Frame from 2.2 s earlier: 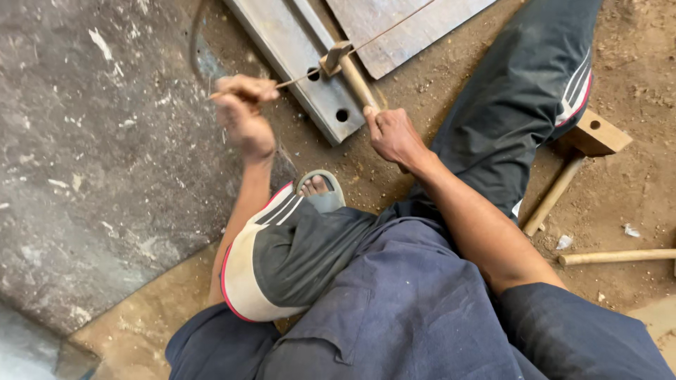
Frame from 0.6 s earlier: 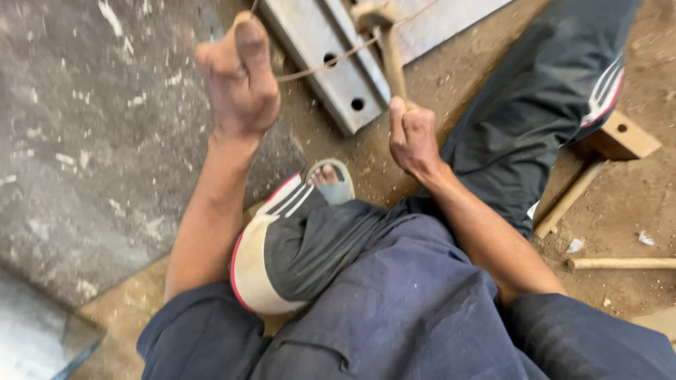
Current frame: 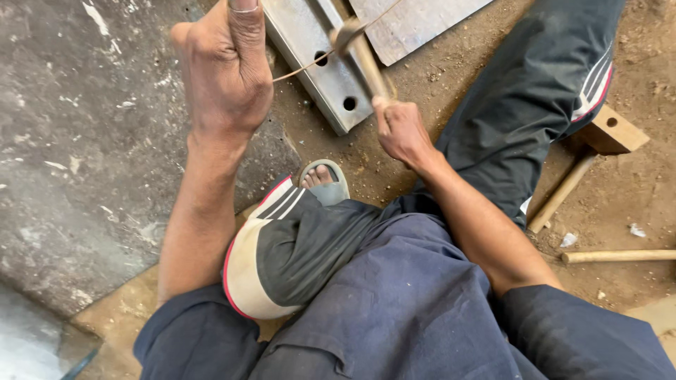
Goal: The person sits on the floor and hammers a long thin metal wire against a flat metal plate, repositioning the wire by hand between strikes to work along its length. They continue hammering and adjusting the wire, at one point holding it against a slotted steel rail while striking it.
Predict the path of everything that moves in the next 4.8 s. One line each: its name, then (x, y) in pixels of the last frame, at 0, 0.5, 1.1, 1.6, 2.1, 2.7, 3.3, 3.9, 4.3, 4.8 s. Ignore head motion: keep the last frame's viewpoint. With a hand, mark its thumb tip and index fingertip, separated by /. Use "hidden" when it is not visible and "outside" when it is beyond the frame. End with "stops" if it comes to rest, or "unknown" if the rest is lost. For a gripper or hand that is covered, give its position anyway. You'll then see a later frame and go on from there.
thin metal wire loop: (285, 76) (233, 68) (281, 77) (264, 80) (252, 82) (243, 82) (212, 73) (268, 73) (259, 76) (242, 72)
metal hammer with wooden handle: (365, 63) (364, 63) (358, 66) (383, 53) (387, 44) (368, 49) (358, 56) (362, 56) (381, 39) (361, 44)
left hand: (243, 3)/(247, 44) (239, 82)/(261, 85) (240, 70)/(257, 78) (226, 53)/(244, 76) (210, 32)/(219, 64) (186, 11)/(200, 42) (226, 88)/(249, 88) (218, 79)/(238, 91) (200, 69)/(223, 86) (176, 48)/(202, 73)
right hand: (377, 99)/(388, 123) (375, 97)/(390, 123) (376, 100)/(388, 127) (384, 90)/(391, 119) (385, 90)/(391, 116) (377, 88)/(390, 114) (371, 92)/(386, 120) (379, 94)/(389, 123) (381, 84)/(382, 115) (376, 80)/(383, 107)

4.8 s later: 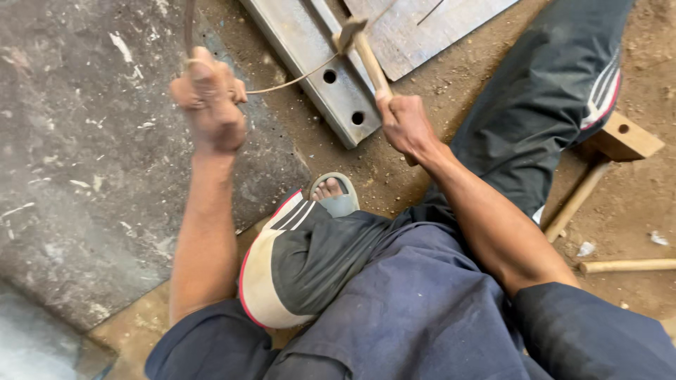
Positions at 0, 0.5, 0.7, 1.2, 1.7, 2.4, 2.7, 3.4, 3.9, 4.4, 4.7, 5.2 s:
thin metal wire loop: (256, 92) (245, 91) (240, 87) (210, 91) (218, 78) (265, 85) (257, 86) (249, 88) (213, 86) (214, 75) (209, 69) (265, 87)
metal hammer with wooden handle: (369, 61) (365, 61) (381, 49) (358, 65) (356, 71) (367, 57) (367, 56) (366, 62) (366, 65) (394, 48) (391, 45) (368, 65)
left hand: (196, 71)/(218, 93) (178, 26)/(206, 73) (172, 13)/(195, 69) (224, 102)/(254, 95) (225, 92)/(250, 99) (205, 70)/(227, 89) (200, 61)/(222, 87) (183, 41)/(212, 82) (231, 97)/(259, 99) (231, 94)/(249, 104) (220, 83)/(241, 101) (212, 56)/(229, 89)
right hand: (384, 94)/(392, 120) (380, 90)/(393, 119) (382, 86)/(394, 115) (370, 94)/(387, 119) (376, 96)/(387, 127) (380, 90)/(389, 116) (381, 92)/(390, 118) (379, 94)/(394, 122) (377, 95)/(394, 124) (392, 87)/(397, 118) (391, 88)/(397, 119) (384, 98)/(394, 125)

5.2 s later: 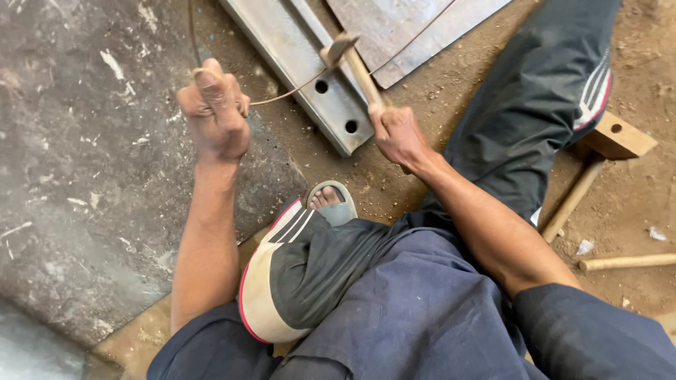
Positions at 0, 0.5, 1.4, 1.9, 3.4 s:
thin metal wire loop: (257, 103) (249, 104) (240, 101) (227, 103) (233, 154)
metal hammer with wooden handle: (360, 74) (381, 64) (378, 57) (403, 69) (432, 131)
left hand: (202, 76)/(221, 106) (195, 61)/(209, 102) (187, 31)/(202, 89) (145, 51)/(183, 86) (255, 148)/(248, 144)
right hand: (377, 105)/(388, 132) (384, 100)/(391, 126) (382, 91)/(392, 115) (406, 101)/(412, 130) (381, 85)/(379, 85)

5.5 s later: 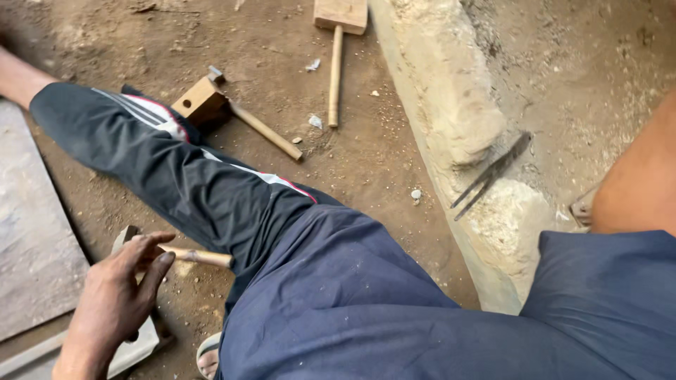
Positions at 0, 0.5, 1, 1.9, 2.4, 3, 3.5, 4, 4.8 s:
steel rail with holes: (48, 359) (48, 359) (48, 359) outside outside outside stops
left hand: (170, 258)/(168, 234) (112, 317)/(102, 303) (138, 320)/(130, 326) (189, 329)/(160, 339) (165, 279)/(148, 299) (131, 283)/(122, 302) (112, 288)/(104, 306) outside (168, 364)/(149, 361)

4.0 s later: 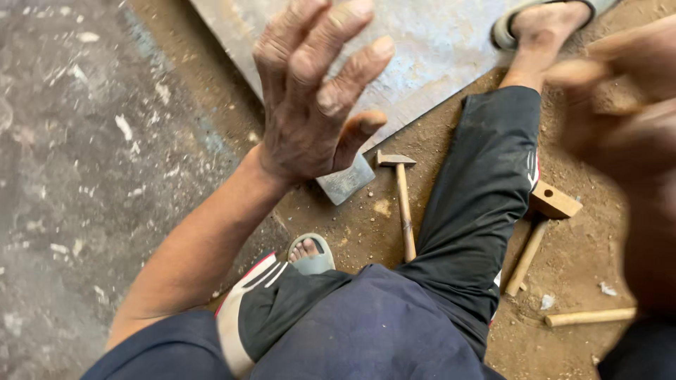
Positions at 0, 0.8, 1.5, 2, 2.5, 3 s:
long thin curved metal wire: hidden (247, 221) (314, 195) (236, 274) (236, 239) (244, 243)
metal hammer with wooden handle: (404, 198) (404, 198) (387, 145) (339, 120) (314, 92) (308, 93)
left hand: (376, 115)/(372, 59) (298, 207)/(302, 194) (303, 218)/(307, 200) (299, 191)/(298, 190) (302, 164)/(302, 164) (311, 174)/(308, 173)
right hand: (500, 115)/(539, 115) (399, 187)/(418, 177) (386, 175)/(393, 191) (354, 151)/(360, 168) (330, 120)/(342, 143) (324, 117)/(341, 139)

